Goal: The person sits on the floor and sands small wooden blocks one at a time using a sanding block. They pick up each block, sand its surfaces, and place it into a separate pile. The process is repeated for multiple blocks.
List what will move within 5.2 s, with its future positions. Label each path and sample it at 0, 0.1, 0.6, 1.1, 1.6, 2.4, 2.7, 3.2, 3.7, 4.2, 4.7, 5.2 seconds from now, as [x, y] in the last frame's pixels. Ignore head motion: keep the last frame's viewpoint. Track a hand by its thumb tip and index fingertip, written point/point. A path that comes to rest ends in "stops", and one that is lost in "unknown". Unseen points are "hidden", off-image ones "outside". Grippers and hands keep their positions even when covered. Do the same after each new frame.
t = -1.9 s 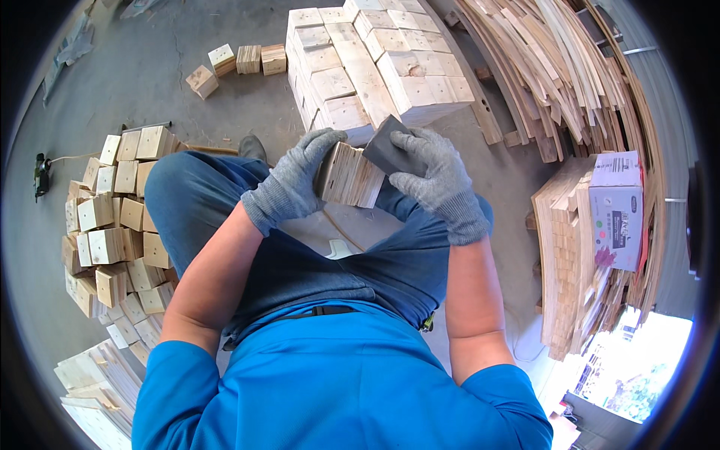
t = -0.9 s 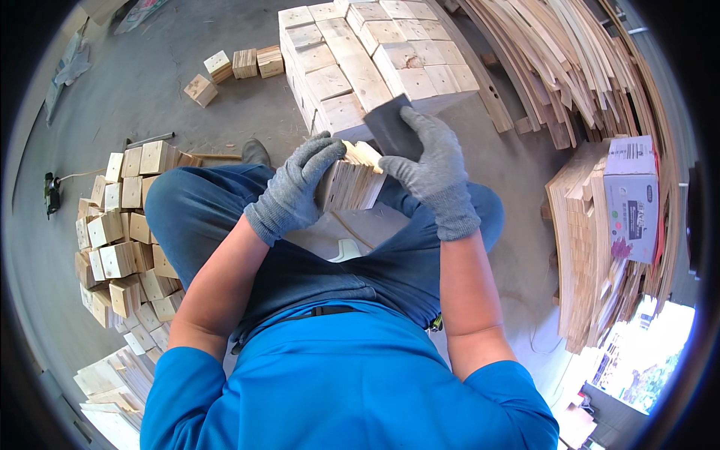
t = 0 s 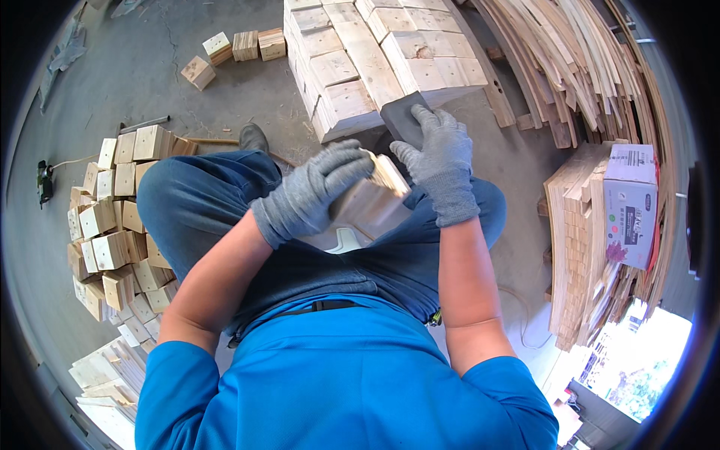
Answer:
dark sanding block: [406, 120] [403, 121] [429, 141] [400, 137] [400, 152] [390, 156] [383, 154] [366, 162] [345, 173] [347, 184] stops
layered wooden block: [371, 197] [380, 199] [330, 121] [97, 109] [121, 197] [116, 211] stops
striped plywood block: [245, 46] [245, 46] [245, 46] [245, 46] [245, 46] [245, 46] [245, 46] [245, 46] [245, 46] [240, 50] [236, 54] [252, 75]
orange-striped plywood block: [272, 44] [272, 44] [272, 44] [272, 44] [272, 44] [272, 44] [272, 44] [272, 44] [272, 44] [272, 44] [272, 59] [280, 80]
left hand: [338, 199]/[367, 159] [345, 207]/[375, 165] [328, 148]/[292, 92] [133, 128]/[84, 103] [124, 214]/[105, 181] [112, 227]/[90, 213] [118, 177]/[99, 157] [179, 94]/[171, 64] [214, 73]/[207, 38] [262, 54]/[261, 22] [255, 71]/[264, 48] [241, 66]/[237, 35]
right hand: [394, 148]/[417, 110] [397, 148]/[417, 111] [420, 157]/[441, 125] [398, 150]/[409, 123] [398, 162]/[410, 136] [386, 168]/[398, 141] [379, 173]/[395, 143] [363, 186]/[373, 152] [346, 195]/[350, 166] [347, 197]/[352, 176] stops

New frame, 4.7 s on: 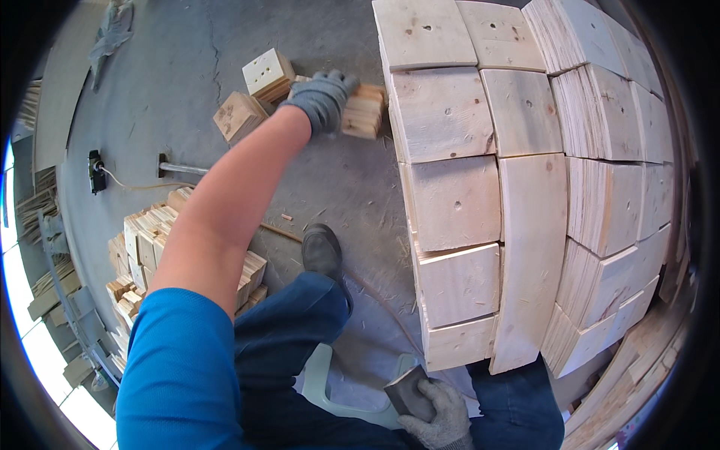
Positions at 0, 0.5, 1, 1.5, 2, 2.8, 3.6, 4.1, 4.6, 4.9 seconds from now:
dark sanding block: [411, 395] [414, 392] [416, 390] [406, 397] [394, 419] [418, 407] [427, 397] [469, 417] [494, 422] [465, 391]
pale-faced layered wooden block: [269, 75] [269, 75] [279, 82] [283, 134] [244, 128] [460, 309] [471, 306] [478, 297] [474, 320] [482, 315]
brown knotted wooden block: [238, 117] [238, 117] [254, 125] [286, 185] [286, 203] stops
striped plywood block: [302, 90] [323, 148] stops
orange-striped plywood block: [363, 111] [371, 172] stops
left hand: [334, 127]/[353, 82] [308, 122]/[300, 60] [270, 109]/[255, 69] [293, 161]/[263, 135] [251, 170]/[209, 124] [434, 327]/[432, 292] [449, 347]/[422, 283] [450, 331]/[434, 244] [453, 338]/[455, 281] [457, 331]/[453, 278]
right hand: [400, 418]/[422, 382] [402, 413]/[424, 379] [405, 411]/[426, 378] [392, 425]/[419, 389] [387, 434]/[408, 408] [405, 424]/[431, 398] [415, 415]/[440, 389] [446, 429]/[494, 406] [462, 429]/[518, 416] [439, 399]/[484, 385]

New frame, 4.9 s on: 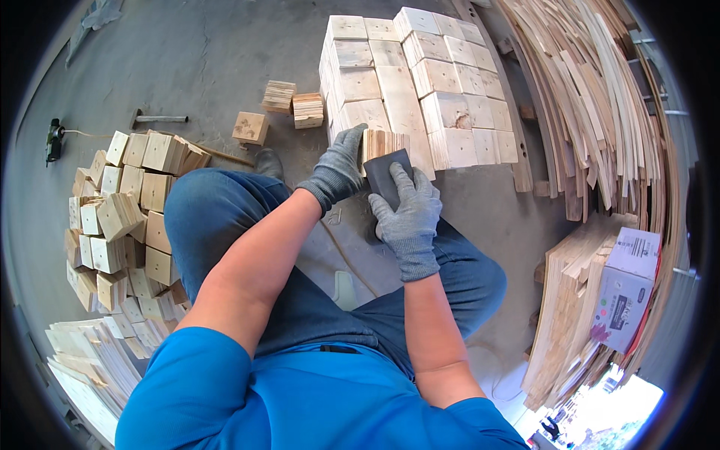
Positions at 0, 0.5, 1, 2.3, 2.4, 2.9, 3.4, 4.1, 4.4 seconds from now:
dark sanding block: [389, 178] [397, 109] [391, 174] [413, 140] [412, 180] [416, 114] [408, 189] [421, 192] [421, 179]
right hand: [376, 197]/[399, 166] [384, 126]/[405, 100] [377, 192]/[398, 160] [398, 154]/[421, 128] [396, 194]/[420, 165] [404, 128]/[424, 108] [393, 205]/[417, 175] [421, 187]/[429, 175] [418, 173]/[429, 161]

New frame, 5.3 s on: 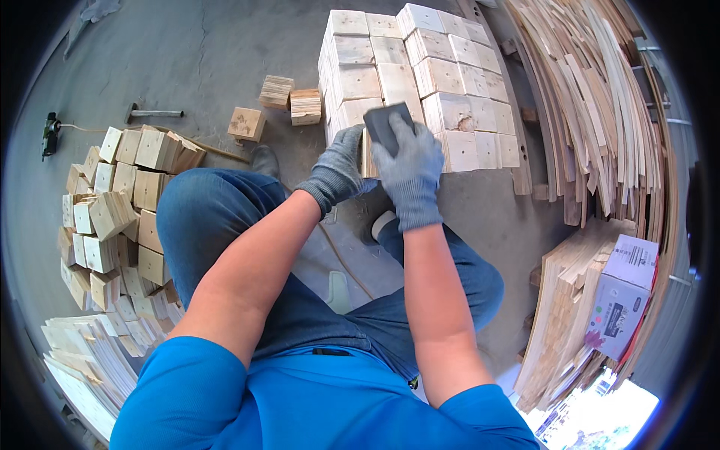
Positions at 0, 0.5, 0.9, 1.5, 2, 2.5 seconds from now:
dark sanding block: [389, 127] [386, 199] [419, 220] [410, 216] stops
left hand: [377, 177]/[362, 127] [377, 174]/[365, 129] [368, 180]/[355, 119] [365, 175]/[359, 118] [359, 174]/[371, 131] [356, 185]/[358, 129]
right hand: [377, 150]/[396, 120] [375, 222]/[396, 189] [399, 238]/[428, 212] [394, 235]/[423, 210] [393, 231]/[420, 207] [395, 226]/[423, 203]

